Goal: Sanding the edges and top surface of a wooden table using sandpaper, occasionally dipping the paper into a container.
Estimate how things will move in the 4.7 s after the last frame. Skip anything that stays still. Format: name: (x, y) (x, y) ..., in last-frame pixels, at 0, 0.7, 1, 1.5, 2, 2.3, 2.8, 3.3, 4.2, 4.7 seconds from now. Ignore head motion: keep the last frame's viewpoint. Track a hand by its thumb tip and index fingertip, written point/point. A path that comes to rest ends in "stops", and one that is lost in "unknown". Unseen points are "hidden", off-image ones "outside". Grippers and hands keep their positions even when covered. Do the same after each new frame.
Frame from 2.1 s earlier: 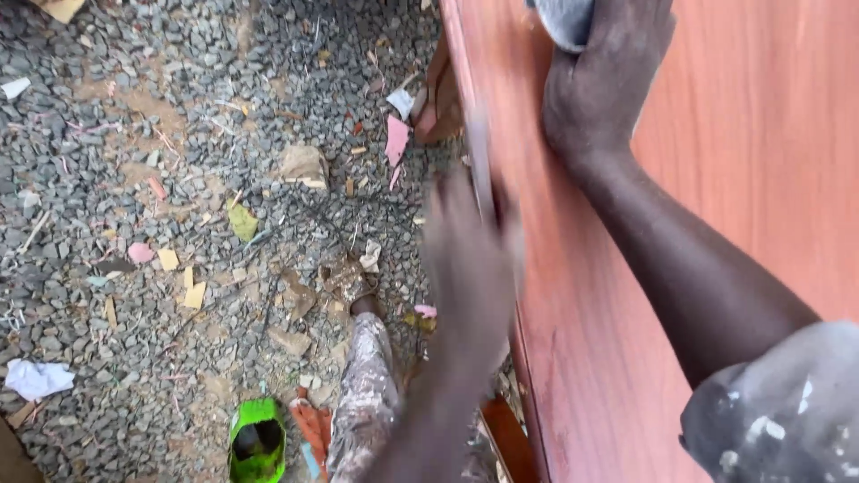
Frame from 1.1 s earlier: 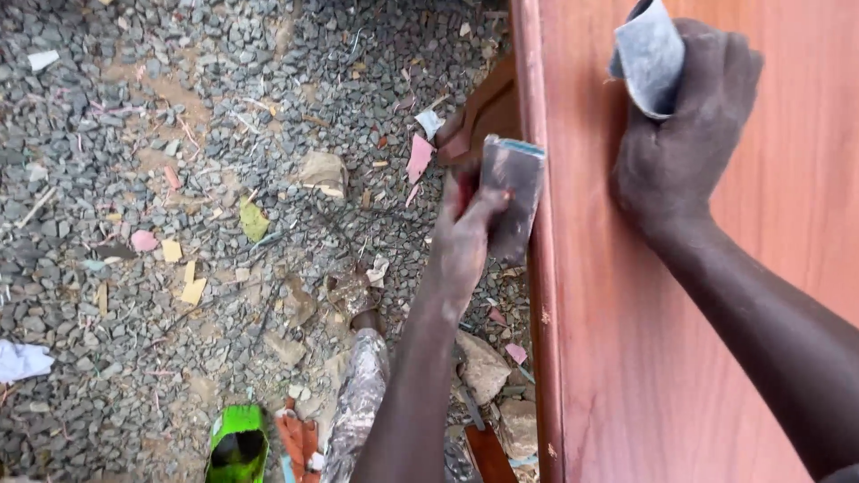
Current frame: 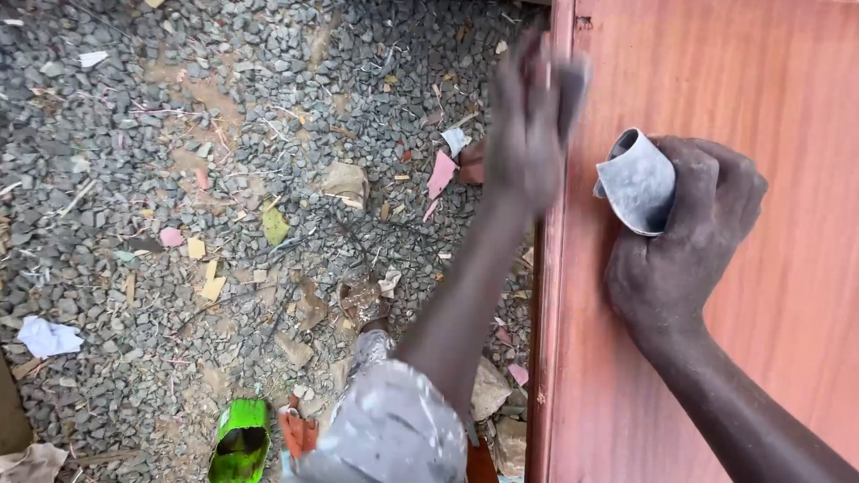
dark folded sandpaper: (569, 101) outside (546, 285) (539, 125) (558, 63) (555, 17) outside outside outside (537, 2)
light grey curled sandpaper: (636, 182) (638, 178) (656, 153) outside outside outside outside outside outside outside
left hand: (536, 114)/(528, 91) outside (536, 255)/(524, 226) (543, 85)/(535, 59) (540, 19)/(547, 16) outside outside outside outside outside
right hand: (647, 191)/(651, 152) (643, 177)/(650, 134) (659, 154)/(663, 120) outside outside outside outside outside outside outside

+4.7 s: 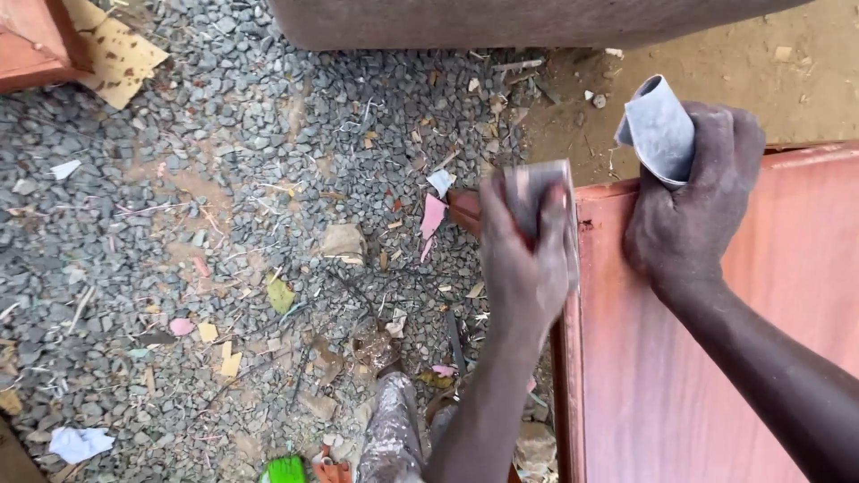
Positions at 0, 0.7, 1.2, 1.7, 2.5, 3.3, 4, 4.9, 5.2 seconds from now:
dark folded sandpaper: (541, 208) (565, 430) (562, 449) (571, 426) (576, 420) outside outside outside outside
light grey curled sandpaper: (658, 130) (657, 142) (644, 405) outside outside outside outside outside outside
left hand: (557, 209)/(494, 179) (565, 434)/(538, 371) (540, 423)/(544, 387) (552, 448)/(540, 400) (556, 425)/(541, 371) outside outside outside outside
right hand: (667, 175)/(671, 140) (653, 155)/(669, 142) (642, 405)/(664, 411) outside outside outside outside outside outside

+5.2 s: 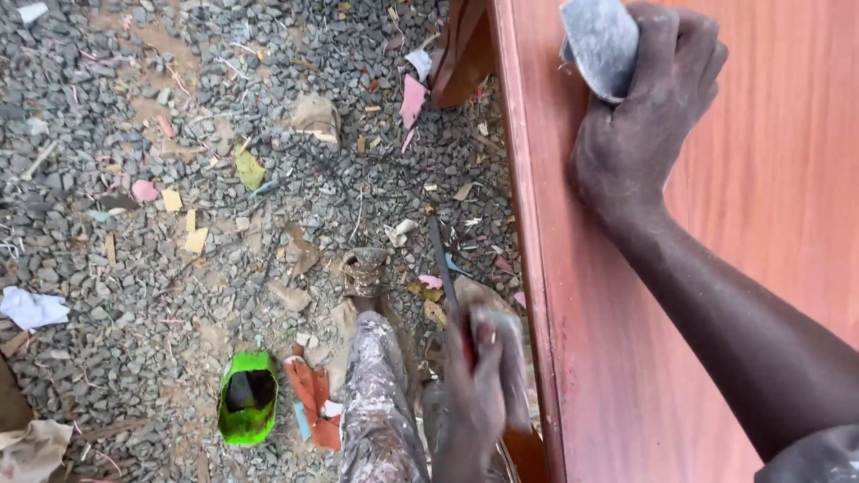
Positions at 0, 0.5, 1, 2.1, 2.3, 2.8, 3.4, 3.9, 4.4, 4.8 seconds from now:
dark folded sandpaper: (507, 365) (519, 345) (548, 357) (543, 201) (568, 391) (534, 421) (531, 253) (533, 248) (519, 175) (515, 227)
left hand: (497, 331)/(498, 303) (539, 340)/(522, 323) (568, 357)/(520, 336) (561, 235)/(540, 214) (584, 385)/(548, 348) (561, 449)/(522, 399) (525, 221)/(506, 192) (496, 206)/(502, 155) (487, 137)/(493, 94) (490, 194)/(499, 164)
right hand: (610, 68)/(620, 20) (606, 63)/(617, 12) (632, 108)/(637, 8) (633, 77)/(633, 21) (635, 82)/(637, 13) (623, 76)/(626, 20) (603, 78)/(597, 35) (594, 69)/(595, 56) (613, 71)/(591, 44) (612, 76)/(593, 35)

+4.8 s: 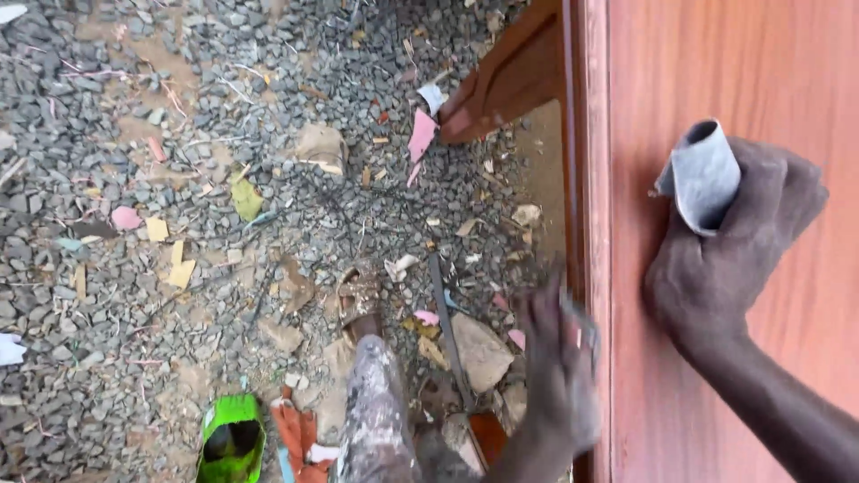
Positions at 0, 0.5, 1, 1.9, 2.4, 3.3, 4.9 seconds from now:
dark folded sandpaper: (582, 342) (595, 312) (603, 213) (606, 20) outside outside (530, 418)
light grey curled sandpaper: (701, 177) (716, 151) (720, 22) (698, 24) (704, 21) (734, 27) hidden
left hand: (562, 310)/(556, 260) (591, 295)/(575, 245) (577, 181)/(580, 171) outside/(577, 9) outside outside (504, 379)/(523, 357)
right hand: (707, 205)/(697, 167) (704, 179)/(708, 160) (692, 64)/(701, 45) (693, 67)/(701, 1) (711, 44)/outside (713, 14)/outside unknown

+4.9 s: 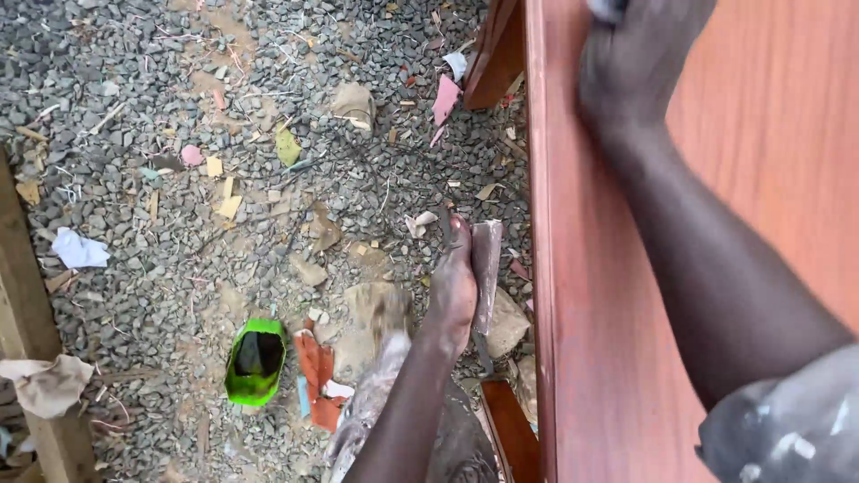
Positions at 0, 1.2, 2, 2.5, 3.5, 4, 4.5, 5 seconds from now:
dark folded sandpaper: (486, 275) (528, 250) (528, 465) (540, 464) (543, 376) (545, 434) outside outside
light grey curled sandpaper: hidden (593, 296) (613, 292) (610, 279) (605, 287) (618, 282) (616, 293) (634, 295)
left hand: (458, 225)/(488, 229) (512, 236)/(506, 226) (541, 480)/(519, 458) outside/(523, 466) (557, 393)/(541, 378) (562, 438)/(542, 424) outside outside

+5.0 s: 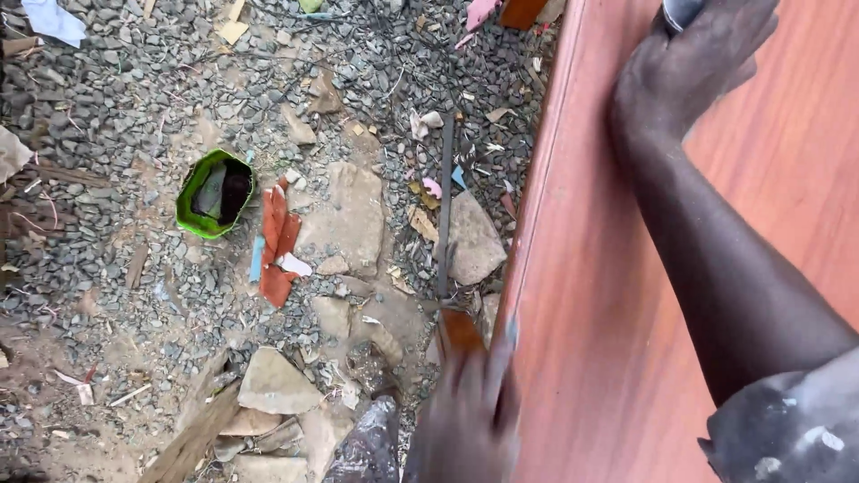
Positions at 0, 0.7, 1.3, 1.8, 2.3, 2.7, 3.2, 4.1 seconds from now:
dark folded sandpaper: (501, 356) (497, 406) (480, 451) outside outside outside outside outside
light grey curled sandpaper: (680, 12) (633, 124) (589, 206) (544, 433) (539, 437) (551, 432) (544, 438) (539, 428)
left hand: (511, 360)/(507, 323) (506, 409)/(506, 361) (493, 447)/(488, 405) outside outside outside outside outside/(430, 470)
right hand: (680, 46)/outside (636, 167)/(649, 122) (578, 204)/(624, 189) (558, 449)/(572, 422) (551, 454)/(561, 433) (547, 441)/(566, 440) (530, 430)/(552, 441) (542, 440)/(548, 430)

